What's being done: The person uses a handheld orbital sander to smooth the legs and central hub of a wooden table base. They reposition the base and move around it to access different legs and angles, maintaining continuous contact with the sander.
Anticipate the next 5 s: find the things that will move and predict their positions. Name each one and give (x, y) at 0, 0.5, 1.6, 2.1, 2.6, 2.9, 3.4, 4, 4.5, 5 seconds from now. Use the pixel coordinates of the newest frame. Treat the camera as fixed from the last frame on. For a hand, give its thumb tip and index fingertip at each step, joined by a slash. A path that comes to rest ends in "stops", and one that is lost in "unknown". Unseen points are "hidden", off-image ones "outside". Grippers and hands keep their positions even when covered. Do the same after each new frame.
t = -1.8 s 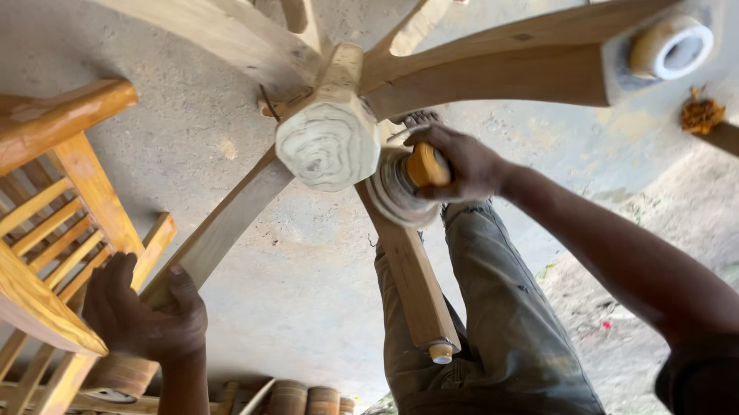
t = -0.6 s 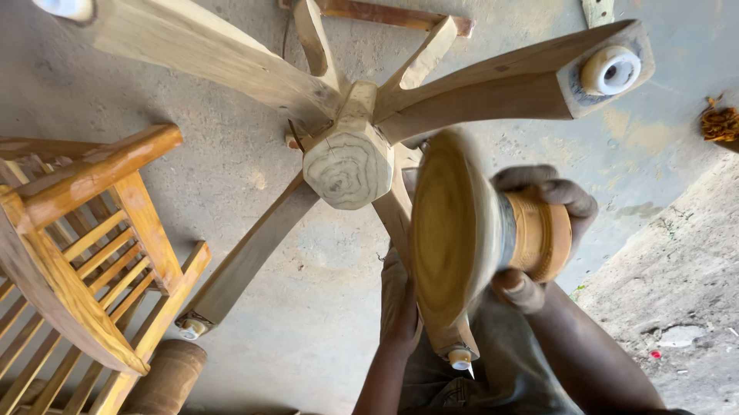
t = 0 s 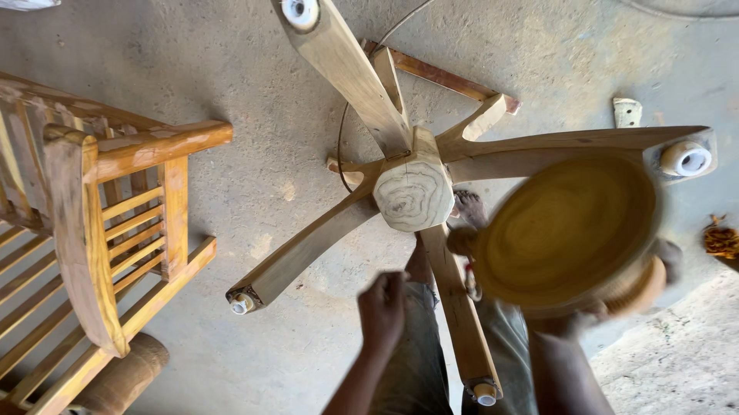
pneumatic orbital sander: (577, 244) (578, 200) (467, 242) (453, 233) (466, 235) (488, 239) (527, 230) (490, 264) (467, 260) (442, 255)
wooden table base: (413, 189) (422, 188) (391, 187) (400, 192) (417, 191) (432, 189) (434, 185) (417, 194) (390, 197) (381, 194)
left hand: (402, 275)/(408, 278) (412, 248)/(379, 206) (351, 156)/(351, 159) (360, 169)/(360, 168) (374, 175)/(373, 167) (393, 176)/(388, 165) (408, 170)/(402, 157) (381, 180)/(374, 170) (346, 176)/(343, 172) (338, 172)/(336, 171)
right hand: (593, 309)/(663, 275) (587, 251)/(663, 210) (475, 234)/(486, 218) (467, 221)/(473, 212) (476, 216)/(480, 234) (494, 208)/(488, 230) (523, 195)/(518, 223) (488, 245)/(496, 256) (486, 261)/(480, 265) (462, 253)/(457, 254)

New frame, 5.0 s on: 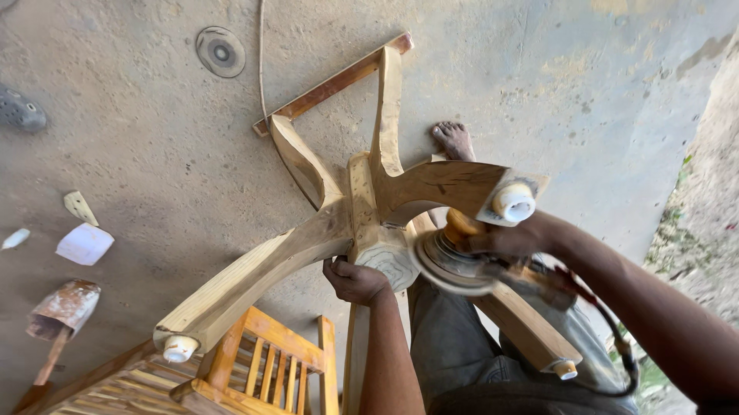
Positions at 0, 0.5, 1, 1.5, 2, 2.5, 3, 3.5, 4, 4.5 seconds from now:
pneumatic orbital sander: (457, 254) (473, 240) (464, 227) (470, 200) (503, 189) (496, 217) (456, 233) (453, 251) (469, 267) (452, 294)
wooden table base: (375, 240) (393, 230) (398, 225) (399, 220) (396, 217) (395, 227) (379, 239) (381, 240) (390, 236) (384, 228)
left hand: (332, 265)/(332, 255) (352, 250)/(352, 241) (365, 243)/(358, 235) (371, 232)/(360, 223) (376, 227)/(365, 219) (357, 248)/(351, 239) (333, 262)/(332, 253) (337, 261)/(337, 251) (344, 257)/(343, 247) (336, 252)/(338, 243)
right hand: (469, 242)/(469, 235) (492, 233)/(512, 185) (477, 216)/(489, 189) (465, 178)/(484, 164) (502, 177)/(513, 148) (504, 206)/(507, 180) (473, 220)/(459, 216) (467, 245)/(460, 219) (484, 266)/(480, 232) (476, 299)/(473, 276)

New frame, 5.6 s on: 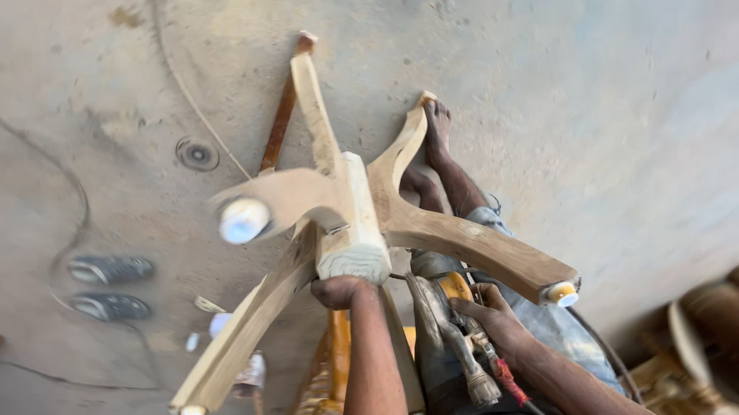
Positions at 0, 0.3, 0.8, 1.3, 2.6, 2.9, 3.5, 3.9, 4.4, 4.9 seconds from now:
pneumatic orbital sander: (441, 307) (412, 301) (400, 298) (397, 282) (408, 298) (401, 299) (419, 282) (459, 266) (448, 290) (405, 299)
wooden table base: (352, 236) (330, 250) (328, 254) (340, 245) (314, 251) (321, 253) (358, 242) (373, 229) (363, 231) (312, 238)
left hand: (314, 286)/(324, 274) (291, 296)/(301, 282) (290, 300)/(302, 283) (327, 288)/(341, 274) (278, 294)/(287, 274) (284, 297)/(294, 277) (317, 289)/(323, 280) (337, 275)/(343, 268) (325, 272)/(332, 264) (275, 279)/(282, 258)
right hand: (456, 297)/(462, 292) (440, 297)/(429, 303) (421, 295)/(426, 284) (420, 280)/(426, 266) (423, 292)/(436, 261) (421, 295)/(437, 272) (431, 272)/(447, 270) (478, 253)/(478, 258) (471, 287)/(458, 277) (434, 300)/(425, 290)

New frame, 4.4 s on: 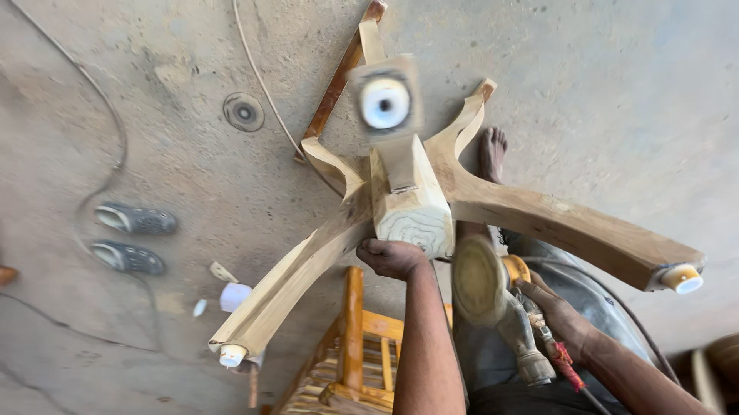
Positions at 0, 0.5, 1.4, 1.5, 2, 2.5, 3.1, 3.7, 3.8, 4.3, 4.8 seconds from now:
pneumatic orbital sander: (493, 281) (437, 290) (424, 265) (433, 260) (456, 261) (468, 268) (466, 272) (426, 330) (435, 320) (437, 358) (421, 278)
wooden table base: (410, 207) (353, 209) (372, 203) (385, 204) (413, 211) (418, 215) (416, 214) (394, 218) (391, 217) (346, 208) (347, 197)
left hand: (365, 244)/(371, 238) (313, 243)/(320, 225) (327, 241)/(313, 235) (324, 232)/(302, 221) (361, 191)/(363, 179) (370, 193)/(369, 180) (365, 196)/(363, 184) (340, 201)/(341, 190) (336, 200)/(338, 188) (300, 197)/(299, 181) (302, 182)/(301, 169)
right hand: (522, 280)/(505, 270) (467, 294)/(457, 284) (446, 272)/(439, 252) (454, 264)/(445, 245) (481, 271)/(459, 275) (496, 280)/(470, 285) (497, 277)/(469, 285) (456, 333)/(445, 322) (463, 328)/(456, 311) (454, 319)/(437, 316) (446, 286)/(437, 262)

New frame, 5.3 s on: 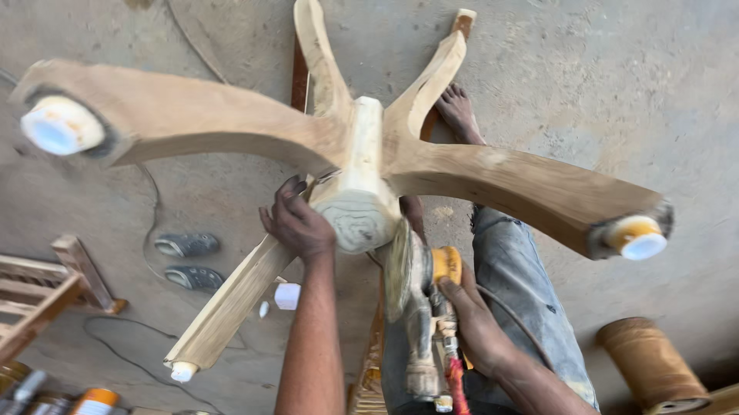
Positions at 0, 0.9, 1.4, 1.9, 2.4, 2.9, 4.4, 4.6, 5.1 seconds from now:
pneumatic orbital sander: (419, 274) (449, 252) (424, 330) (608, 298) outside outside (400, 255) (406, 239) (428, 232)
wooden table base: (356, 198) (350, 200) (350, 200) (357, 213) (368, 311) (365, 285) (323, 271) (313, 268) (313, 237)
left hand: (289, 192)/(298, 178) (313, 191)/(317, 175) (301, 196)/(305, 180) (292, 159)/(290, 150) (237, 286)/(211, 270) (220, 266)/(188, 233) (262, 287)/(259, 273) (264, 296)/(260, 283) (278, 303)/(277, 288)
right hand: (443, 273)/(442, 255) (488, 261)/(463, 266) (459, 324)/(463, 300) (654, 336)/(612, 322) outside outside (436, 256)/(414, 237) (441, 243)/(416, 224) (454, 231)/(420, 223)

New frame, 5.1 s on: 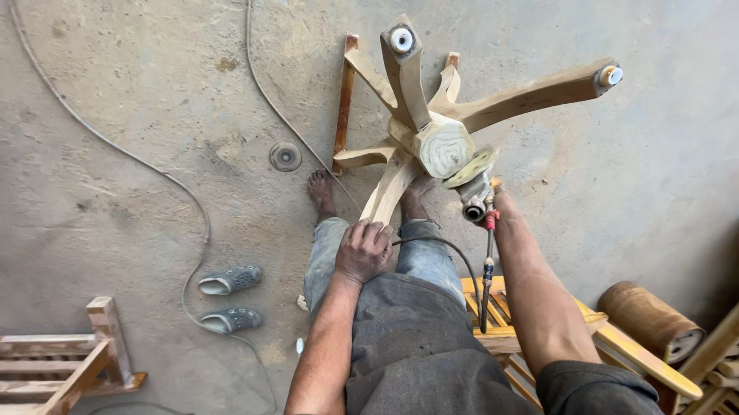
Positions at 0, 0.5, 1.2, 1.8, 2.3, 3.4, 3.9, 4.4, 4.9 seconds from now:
pneumatic orbital sander: (476, 178) (469, 191) (488, 178) (502, 173) (561, 159) (612, 253) (556, 195) (505, 276) (422, 226)
left hand: (387, 239)/(387, 226) (394, 238)/(392, 226) (415, 226)/(412, 217) (417, 226)/(416, 216) (407, 231)/(404, 221) (358, 227)/(354, 189) (246, 265)/(225, 251) (267, 205)/(250, 184) (341, 258)/(340, 239)
right hand: (495, 170)/(468, 173) (477, 187)/(462, 193) (484, 172)/(474, 179) (496, 165)/(481, 171) (575, 158)/(551, 162) (611, 268)/(633, 273) (562, 205)/(582, 208) (522, 302)/(520, 275) (444, 234)/(422, 215)

